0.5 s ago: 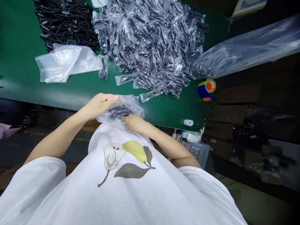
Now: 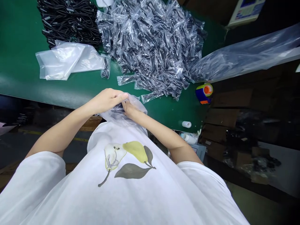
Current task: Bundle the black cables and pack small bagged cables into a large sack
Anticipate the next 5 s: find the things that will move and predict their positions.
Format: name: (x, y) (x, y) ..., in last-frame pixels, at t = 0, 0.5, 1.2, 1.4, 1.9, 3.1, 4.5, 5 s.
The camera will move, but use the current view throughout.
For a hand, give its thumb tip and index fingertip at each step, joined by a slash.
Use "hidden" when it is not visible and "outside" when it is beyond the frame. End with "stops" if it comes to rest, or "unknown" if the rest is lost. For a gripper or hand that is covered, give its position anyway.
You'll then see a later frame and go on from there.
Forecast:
clear sack filled with bagged cables: (122, 111) (121, 110) (123, 111) (124, 111) (120, 108) (201, 106) hidden (212, 117)
blue and orange tape dispenser: (204, 93) (204, 93) (204, 93) (204, 93) (204, 93) (204, 93) (230, 94) (219, 168)
left hand: (129, 95)/(119, 105) (130, 96)/(123, 105) (134, 95)/(129, 104) (129, 105)/(126, 112) (127, 122)/(126, 125) unknown
right hand: (119, 107)/(117, 102) (125, 118)/(124, 115) (122, 107)/(117, 109) (121, 108)/(118, 110) (119, 111)/(116, 100) (231, 112)/(216, 106) (232, 101)/(226, 97) (212, 167)/(212, 164)

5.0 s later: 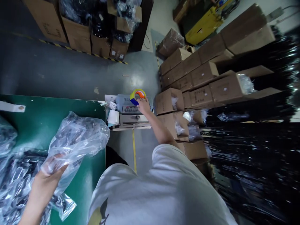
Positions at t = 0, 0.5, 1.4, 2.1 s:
clear sack filled with bagged cables: (77, 141) (77, 143) outside outside
left hand: (67, 161)/(65, 157) (65, 162)/(64, 157) outside outside
right hand: (138, 105)/(136, 101) (133, 108)/(132, 100) outside (12, 133)/(5, 123)

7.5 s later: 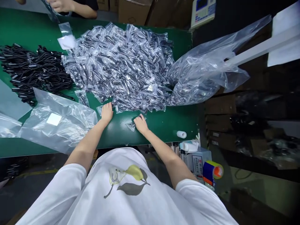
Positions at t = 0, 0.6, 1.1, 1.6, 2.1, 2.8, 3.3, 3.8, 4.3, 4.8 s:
bunch of small bagged black cables: hidden (120, 111) (116, 110) (112, 122) (107, 128) (100, 131) (98, 134) (105, 142) (96, 136) (106, 139)
bunch of small bagged black cables: (134, 124) (131, 112) (136, 114) (136, 117) (136, 109) (111, 129) (115, 129) (103, 146) (121, 137) (107, 143)
left hand: (112, 111)/(112, 105) (127, 88)/(129, 89) (123, 109)/(121, 109) (117, 120)/(116, 121) (111, 132)/(109, 128) (103, 135)/(106, 126) (102, 137)/(102, 132) (103, 137)/(106, 137) (99, 141)/(98, 133) (105, 140)/(106, 137)
right hand: (136, 121)/(134, 122) (136, 108)/(133, 108) (145, 102)/(143, 98) (131, 121)/(126, 119) (134, 115)/(133, 113) (113, 129)/(110, 125) (115, 127)/(112, 124) (104, 148)/(100, 148) (115, 134)/(112, 128) (109, 143)/(103, 138)

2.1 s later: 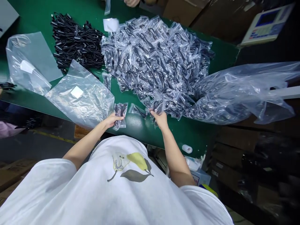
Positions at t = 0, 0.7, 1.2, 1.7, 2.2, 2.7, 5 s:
clear plastic sack with white label: (82, 97) (82, 97) (82, 97) (82, 97) (82, 97) (82, 97) (105, 117)
bunch of small bagged black cables: (120, 115) (116, 114) (113, 116) (118, 125) (112, 117) (119, 122) hidden
bunch of small bagged black cables: (156, 106) (132, 114) (135, 115) (119, 126) (140, 123) (122, 126) hidden
left hand: (125, 119)/(123, 115) (121, 118)/(123, 112) (117, 120)/(117, 116) (118, 120)/(120, 121) (114, 122)/(115, 115) (119, 123)/(120, 121) (95, 152)/(111, 143)
right hand: (150, 112)/(150, 109) (131, 116)/(129, 111) (134, 114)/(131, 111) (117, 129)/(114, 128) (132, 120)/(130, 115) (123, 127)/(118, 121) unknown

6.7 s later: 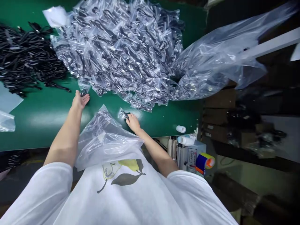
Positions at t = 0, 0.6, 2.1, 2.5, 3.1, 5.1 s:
clear plastic sack with white label: (107, 141) (107, 141) (107, 141) (107, 141) (107, 141) (91, 139)
bunch of small bagged black cables: (84, 90) (100, 102) (118, 110) (122, 111) (119, 111) (73, 173)
small bagged black cable: (124, 116) (126, 112) (135, 114) (124, 110) hidden hidden
left hand: (80, 89)/(84, 91) (103, 109)/(102, 103) (120, 111)/(121, 112) (125, 117)/(124, 116) (123, 115)/(121, 110) (51, 183)/(73, 165)
right hand: (128, 119)/(126, 117) (125, 115)/(126, 108) (139, 111)/(134, 111) (130, 109)/(124, 105) (125, 105)/(127, 99) (84, 156)/(84, 149)

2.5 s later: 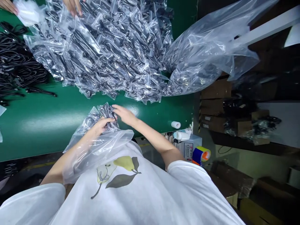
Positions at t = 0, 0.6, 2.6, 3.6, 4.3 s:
clear plastic sack with white label: (96, 144) (96, 144) (79, 146) (82, 159) (82, 148)
bunch of small bagged black cables: (108, 115) (100, 116) (57, 186) (56, 158) hidden
small bagged black cable: hidden hidden (125, 109) (125, 109) (117, 103)
left hand: (115, 120)/(114, 118) (110, 118)/(109, 112) (29, 202)/(56, 177) (71, 133)/(79, 131) (102, 109)/(104, 108)
right hand: (120, 110)/(113, 107) (111, 108)/(113, 101) (73, 164)/(73, 157) (112, 142)/(112, 141) (123, 101)/(119, 101)

